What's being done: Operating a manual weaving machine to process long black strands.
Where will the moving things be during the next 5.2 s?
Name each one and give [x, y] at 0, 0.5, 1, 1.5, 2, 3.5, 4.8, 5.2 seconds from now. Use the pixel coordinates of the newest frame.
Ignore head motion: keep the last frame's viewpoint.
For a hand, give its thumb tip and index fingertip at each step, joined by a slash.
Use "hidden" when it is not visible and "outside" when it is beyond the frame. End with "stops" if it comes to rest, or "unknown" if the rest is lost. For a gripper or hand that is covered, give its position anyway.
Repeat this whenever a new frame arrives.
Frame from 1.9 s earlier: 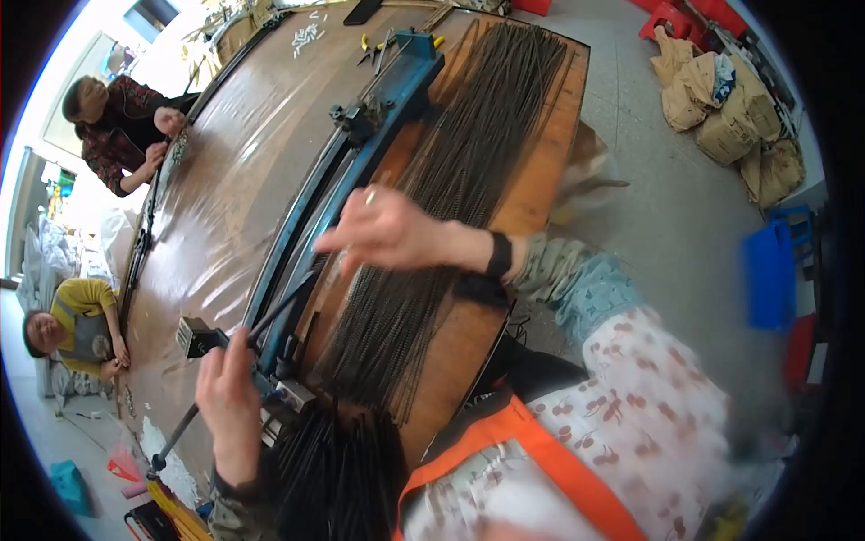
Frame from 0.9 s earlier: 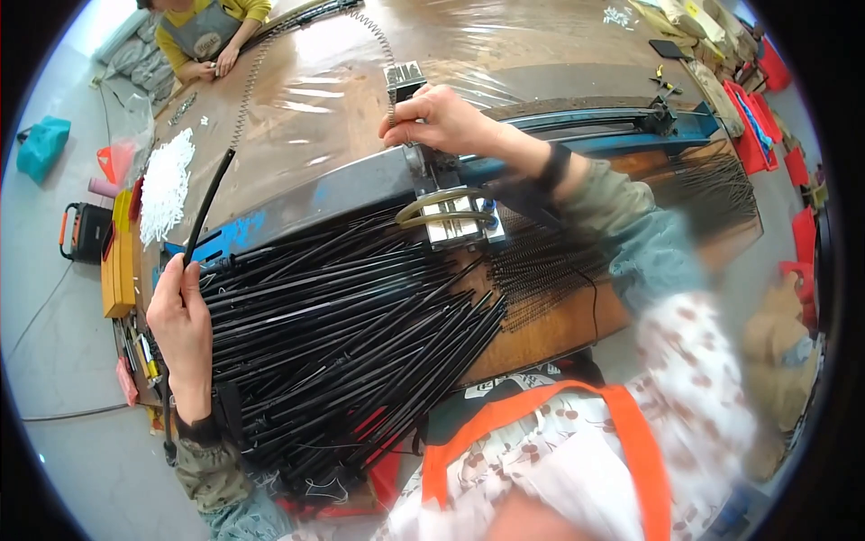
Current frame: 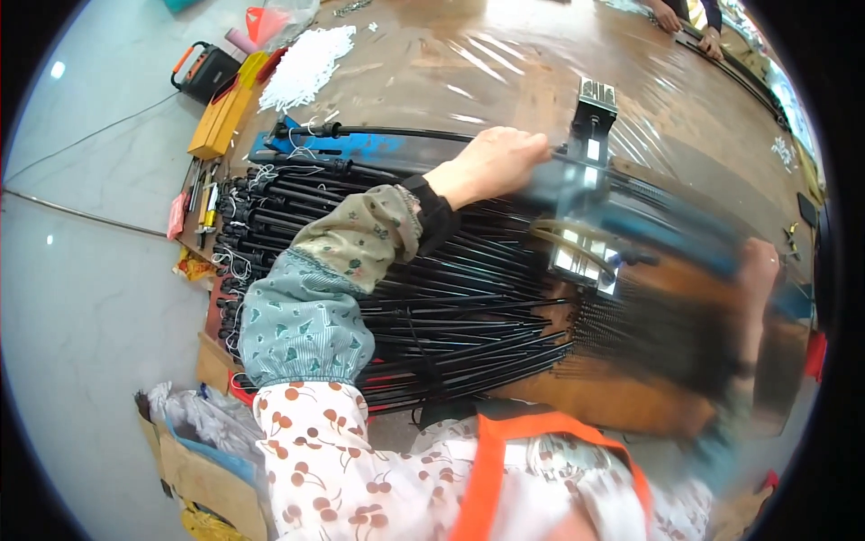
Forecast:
black umbrella shaft: [453, 137] [457, 138] [475, 141] [459, 95] hidden hidden hidden hidden
black umbrella shaft: hidden hidden hidden hidden hidden [493, 334] [674, 225] [652, 223]
left hand: [541, 158]/[528, 153] [542, 157]/[531, 154] [538, 155]/[525, 152] [496, 111]/[500, 110] [494, 343]/[480, 335] [513, 333]/[548, 315] [675, 242]/[697, 240] [647, 246]/[675, 246]
right hand: [751, 245]/[752, 243] [717, 270]/[721, 251] [645, 273]/[647, 254] [588, 384]/[593, 372] [603, 346]/[596, 337] [605, 340]/[597, 329] [752, 323]/[771, 318] [714, 339]/[711, 336]

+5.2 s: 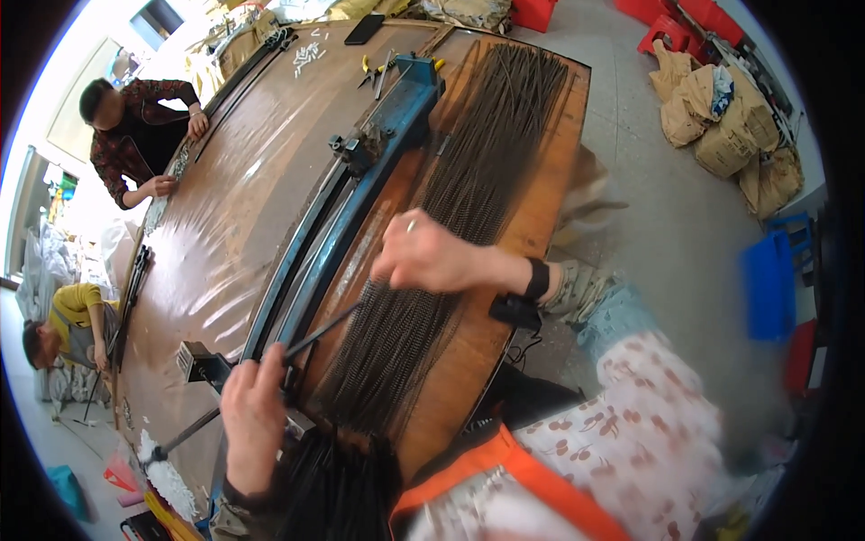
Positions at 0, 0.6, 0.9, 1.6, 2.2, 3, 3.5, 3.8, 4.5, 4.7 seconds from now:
black umbrella shaft: [254, 381] [245, 426] [236, 431] [187, 536] [210, 534] [216, 460] [219, 450] [222, 457] [216, 451] [216, 453]
long thin coil spring: [399, 243] [360, 212] [388, 275] [166, 269] [223, 330] [314, 248] [291, 277] stops
black valve lever: [289, 382] [289, 382] [289, 382] [289, 382] [289, 382] [289, 382] [289, 382] [294, 369] [307, 363] [307, 363]
left hand: [279, 378]/[280, 351] [262, 411]/[256, 386] [255, 415]/[251, 387] [180, 524]/[167, 514] [209, 513]/[195, 504] [238, 399]/[237, 400] [235, 406]/[236, 413] [237, 413]/[237, 419] [233, 406]/[233, 413] [234, 408]/[230, 406]
right hand: [388, 292]/[395, 281] [379, 185]/[361, 182] [333, 314]/[319, 301] [223, 394]/[221, 389] [254, 305]/[253, 307] [359, 172]/[355, 170] [339, 314]/[318, 308] [334, 355]/[314, 339] [353, 349]/[351, 349] [352, 363]/[350, 361]

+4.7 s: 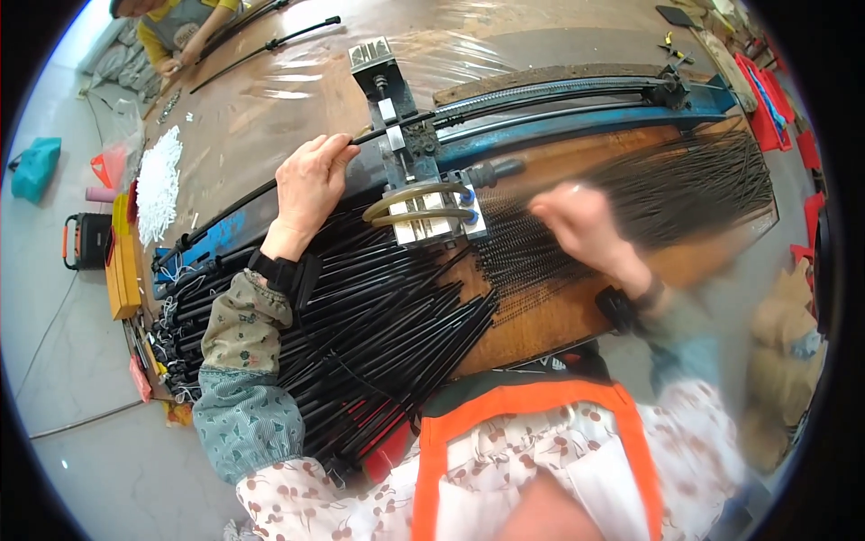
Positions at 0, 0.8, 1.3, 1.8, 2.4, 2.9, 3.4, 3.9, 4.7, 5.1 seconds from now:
black umbrella shaft: [277, 181] [271, 184] [263, 188] [276, 185] [280, 179] [279, 181] [285, 168] [253, 174] hidden hidden
left hand: [356, 148]/[348, 143] [358, 146]/[353, 147] [366, 144]/[360, 136] [358, 151]/[357, 137] [363, 140]/[357, 139] [371, 141]/[359, 148] [373, 126]/[369, 122] [287, 160]/[288, 149] [377, 349]/[369, 349] [373, 344]/[376, 327]
right hand: [538, 210]/[536, 206] [530, 213]/[529, 212] [562, 94]/[553, 74] [563, 126]/[554, 109] [545, 165]/[537, 151] [533, 150]/[526, 138] [506, 153]/[497, 131] [523, 302]/[514, 299] [488, 282]/[489, 275] [489, 272]/[484, 268]

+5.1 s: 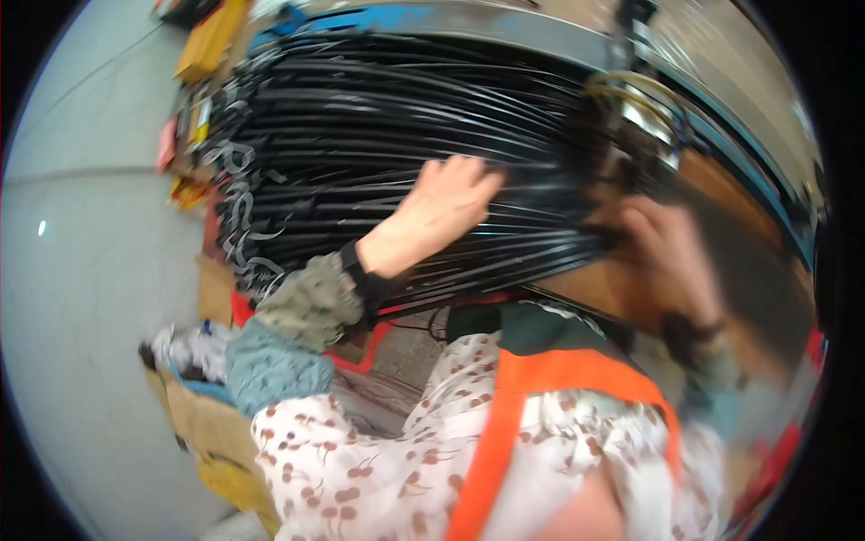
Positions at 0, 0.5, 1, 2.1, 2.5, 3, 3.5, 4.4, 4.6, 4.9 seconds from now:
black umbrella shaft: hidden [393, 184] [474, 205] [638, 46] [642, 73] outside [511, 14] [296, 31] [316, 22] outside
long thin coil spring: hidden hidden [729, 258] [774, 253] [781, 274] [757, 235] [759, 222] outside outside [725, 122]
left hand: [474, 207]/[492, 191] [494, 197]/[528, 175] [562, 214]/[606, 196] [722, 112]/[748, 125] [712, 138]/[741, 152] [682, 53]/[719, 69] [614, 46]/[670, 58] outside outside [562, 17]/[562, 12]
right hand: [628, 214]/[621, 209] [623, 217]/[618, 208] [661, 236]/[652, 223] [769, 223]/[784, 208] [790, 282]/[800, 284] [756, 244]/[755, 229] [730, 174]/[753, 155] [587, 33]/[592, 31] [634, 43]/[637, 45] [788, 182]/[787, 178]

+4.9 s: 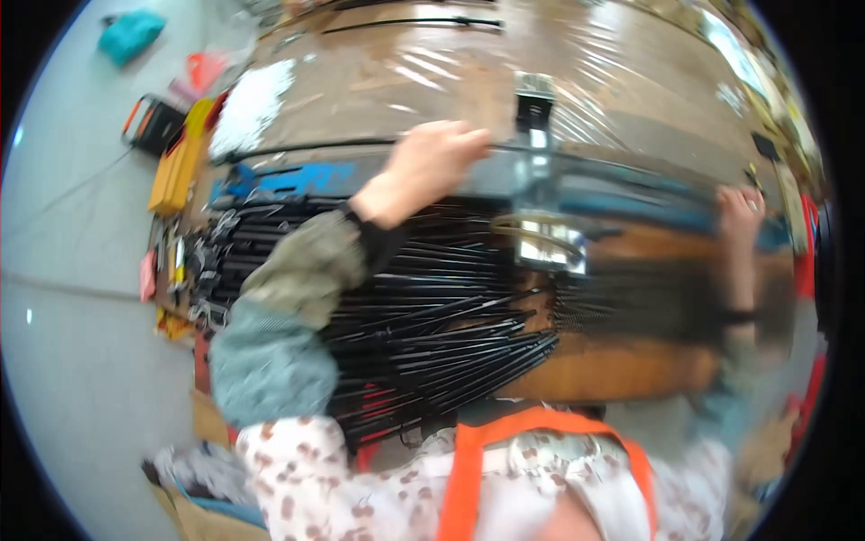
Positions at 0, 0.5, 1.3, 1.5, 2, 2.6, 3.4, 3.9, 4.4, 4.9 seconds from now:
black umbrella shaft: [385, 141] [394, 157] [377, 161] [374, 176] [363, 106] [466, 32] stops
black umbrella shaft: hidden hidden hidden hidden hidden hidden hidden [430, 350] [528, 232] [610, 188]
long thin coil spring: hidden hidden hidden hidden hidden hidden hidden [661, 319] [695, 293] [708, 283]
left hand: [469, 153]/[469, 146] [495, 161]/[482, 161] [481, 157]/[470, 158] [464, 165]/[461, 167] [400, 115]/[406, 99] [372, 295]/[368, 284] [445, 330]/[461, 308] [476, 337]/[521, 311] [540, 261]/[560, 244] [628, 203]/[649, 199]
right hand: [723, 196]/[721, 192] [714, 199]/[717, 197] [616, 249]/[621, 227] [589, 252]/[592, 237] [565, 342]/[571, 330] [591, 305]/[591, 296] [559, 311]/[553, 302] [571, 321]/[563, 309] [626, 292]/[643, 256] [678, 271]/[693, 241]

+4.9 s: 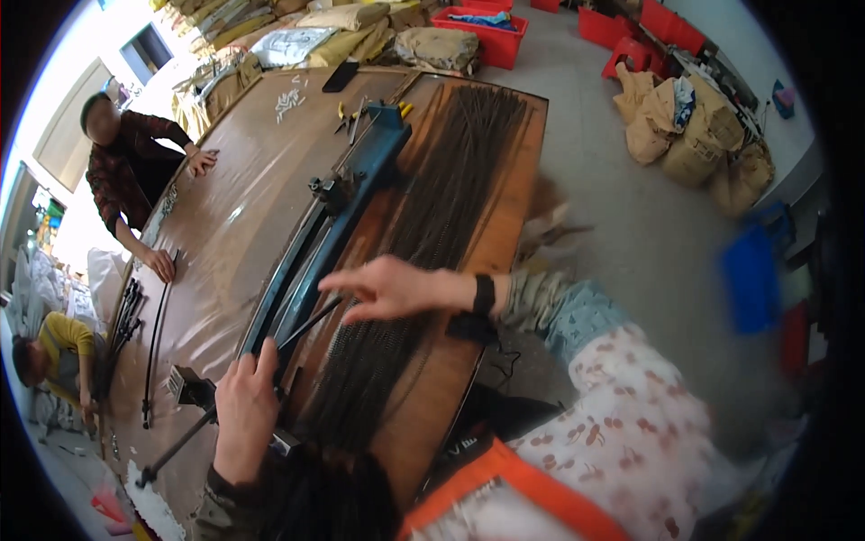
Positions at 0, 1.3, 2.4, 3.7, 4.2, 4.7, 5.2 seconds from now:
black umbrella shaft: [236, 392] [243, 371] [231, 384] outside outside [202, 483] [206, 483]
long thin coil spring: [385, 264] [390, 211] [348, 286] [113, 368] [185, 374] [290, 280] [297, 285]
left hand: [258, 372]/[261, 347] [272, 352]/[271, 332] [255, 370]/[258, 349] outside [191, 534]/[178, 526] [219, 435]/[217, 444] [224, 429]/[223, 438]
right hand: [355, 308]/[334, 278] [392, 189]/[394, 190] [319, 315]/[299, 295] [202, 425]/[198, 421] [233, 349]/[231, 352] [322, 214]/[319, 213] [326, 215]/[320, 213]

